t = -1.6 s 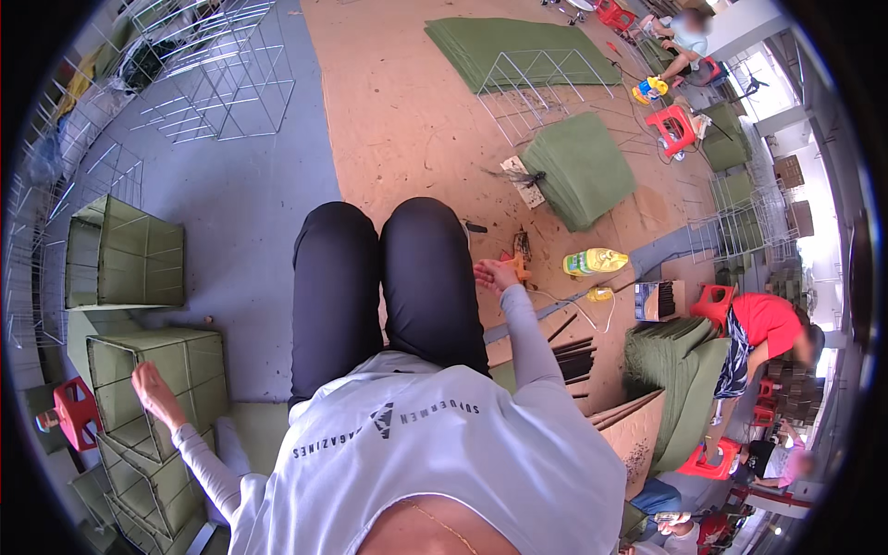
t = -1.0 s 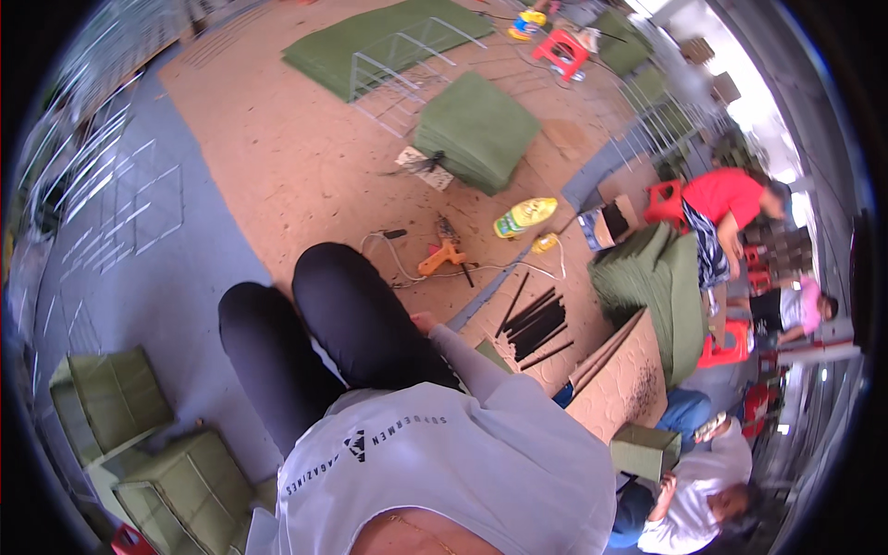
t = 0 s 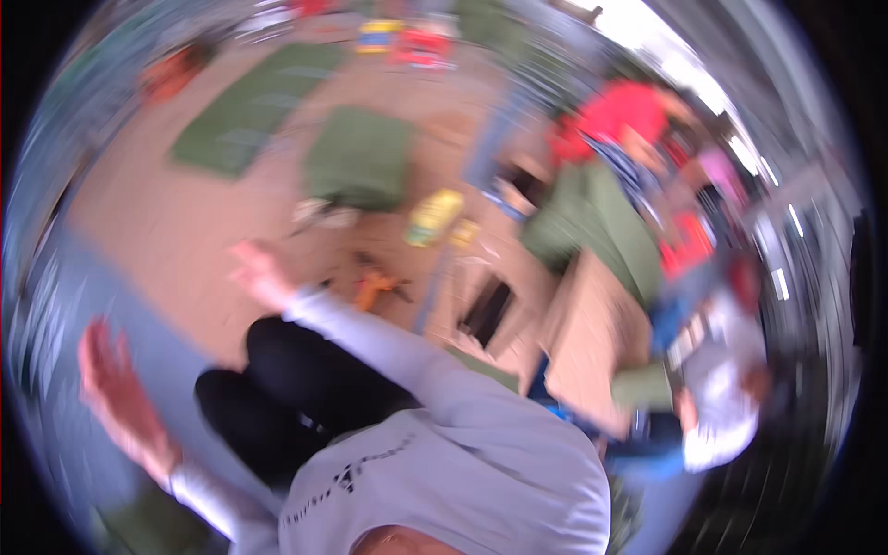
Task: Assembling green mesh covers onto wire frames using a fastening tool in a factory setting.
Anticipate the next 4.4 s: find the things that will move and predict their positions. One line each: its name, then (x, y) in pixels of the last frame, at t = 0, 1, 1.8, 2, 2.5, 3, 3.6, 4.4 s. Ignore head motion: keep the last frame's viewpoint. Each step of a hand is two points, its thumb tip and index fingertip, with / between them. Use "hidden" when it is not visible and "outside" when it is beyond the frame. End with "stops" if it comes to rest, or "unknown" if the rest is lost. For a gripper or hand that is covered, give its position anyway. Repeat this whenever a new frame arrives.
rectangular wire frame: (59, 314) (29, 327) (69, 245) (155, 187) (253, 275) (237, 274) (211, 274) (211, 274)
left hand: (94, 361)/(103, 316) (52, 340)/(44, 342) unknown
right hand: (249, 255)/(245, 246) (202, 395)/(198, 389) (205, 409)/(200, 400) (206, 402)/(205, 397) (203, 356)/(196, 344) (288, 235)/(302, 224) (252, 269)/(254, 253) (210, 305)/(205, 296)

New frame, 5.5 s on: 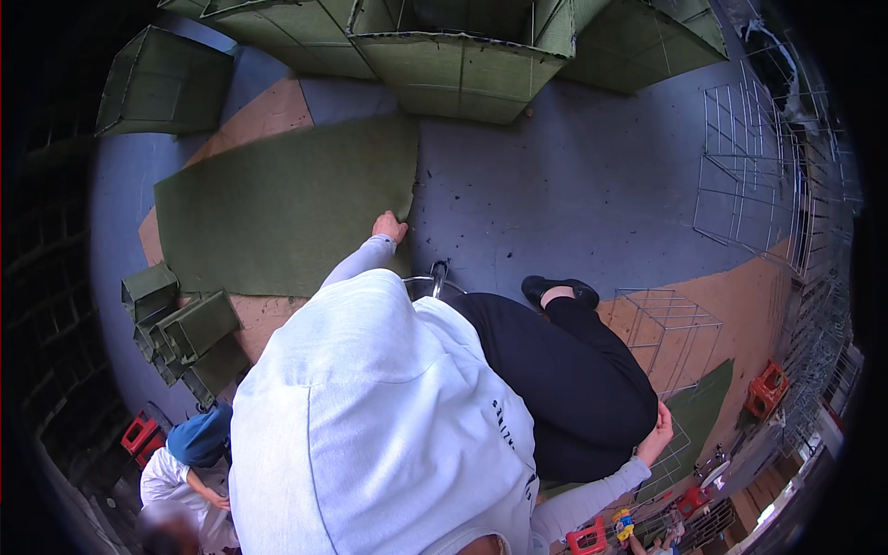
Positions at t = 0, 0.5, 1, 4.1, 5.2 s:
long green mesh sheet: (284, 208) (276, 212) (251, 247) (715, 477) (712, 363)
left hand: (407, 224)/(392, 218) (357, 207)/(358, 210) (284, 159)/(288, 158) unknown
right hand: (658, 410)/(659, 402) (656, 407)/(658, 399) (654, 415)/(657, 405) outside (639, 449)/(632, 443)

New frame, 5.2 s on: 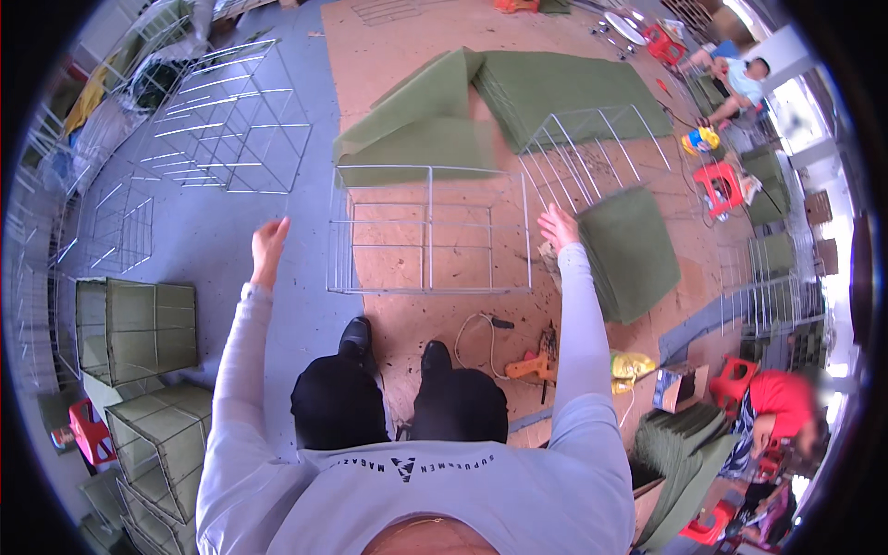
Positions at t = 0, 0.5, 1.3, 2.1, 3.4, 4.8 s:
long green mesh sheet: (416, 128) (416, 128) (422, 123) (436, 133) (457, 162) (438, 179)
left hand: (290, 218)/(289, 224) (338, 169)/(327, 157) (306, 183)/(312, 190) (307, 189)/(317, 193) (289, 217)/(290, 211) (278, 246)/(286, 245)
right hand: (551, 205)/(551, 208) (564, 291)/(560, 291) (540, 246)/(528, 249) (411, 165)/(384, 179) (508, 209)/(515, 208) (505, 249)/(516, 244)

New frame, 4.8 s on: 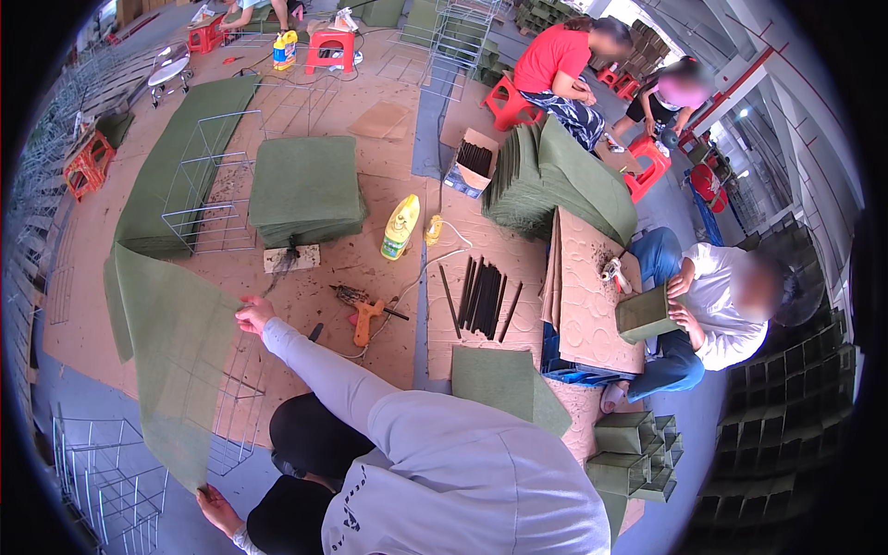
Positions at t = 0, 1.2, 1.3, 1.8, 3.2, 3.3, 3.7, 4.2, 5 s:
long green mesh sheet: (169, 347) (85, 320) (125, 333) (167, 365) stops
left hand: (196, 493)/(198, 487) (66, 459)/(66, 453) (150, 464)/(150, 461) (204, 477)/(204, 477) (218, 476)/(219, 477) (217, 477)/(219, 478) (219, 475)/(220, 476) (223, 474)/(223, 477) (147, 427)/(153, 429)
right hand: (236, 314)/(238, 300) (159, 202)/(160, 201) (217, 261)/(219, 259) (253, 289)/(254, 284) (268, 296)/(271, 295) (269, 295)/(272, 295) (268, 295)/(271, 294) (273, 295)/(275, 291) (277, 293)/(280, 289)

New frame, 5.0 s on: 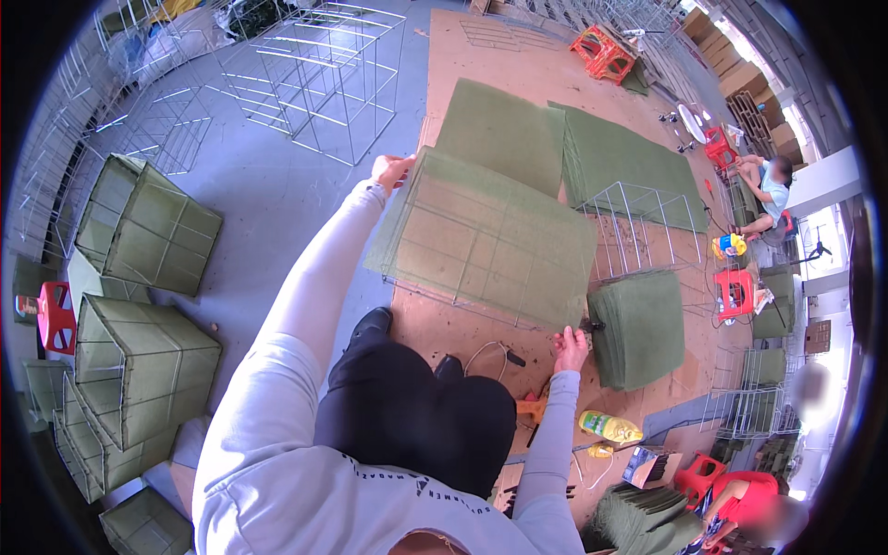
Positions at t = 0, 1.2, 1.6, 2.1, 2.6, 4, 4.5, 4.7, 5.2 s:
left hand: (415, 159)/(410, 166) (449, 297)/(471, 258) (438, 282)/(467, 259) (437, 286)/(465, 260) (466, 306)/(493, 277) (459, 279)/(487, 264) (438, 283)/(465, 266) (437, 286)/(464, 268) (458, 306)/(483, 277)

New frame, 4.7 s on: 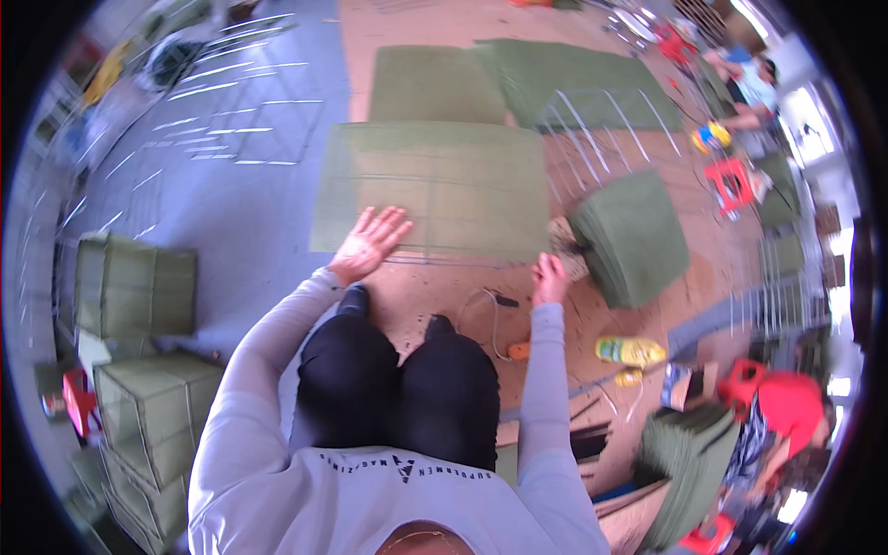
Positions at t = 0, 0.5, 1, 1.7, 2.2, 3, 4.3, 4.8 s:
orange hot glue gun: (520, 351) (520, 351) (520, 351) (563, 351) (554, 345) (513, 319) (478, 300) (480, 302)
left hand: (392, 250)/(411, 224) (416, 264)/(432, 227) (422, 252)/(445, 227) (427, 254)/(450, 228) (432, 251)/(451, 230) (442, 240)/(450, 228) (450, 221)/(451, 218) (449, 219)/(449, 215)
right hand: (543, 256)/(543, 256) (540, 256)/(539, 257) (545, 339)/(541, 343) (546, 350)/(547, 350) (552, 350)/(548, 335) (505, 321)/(501, 312) (469, 304)/(465, 298) (472, 305)/(468, 299)

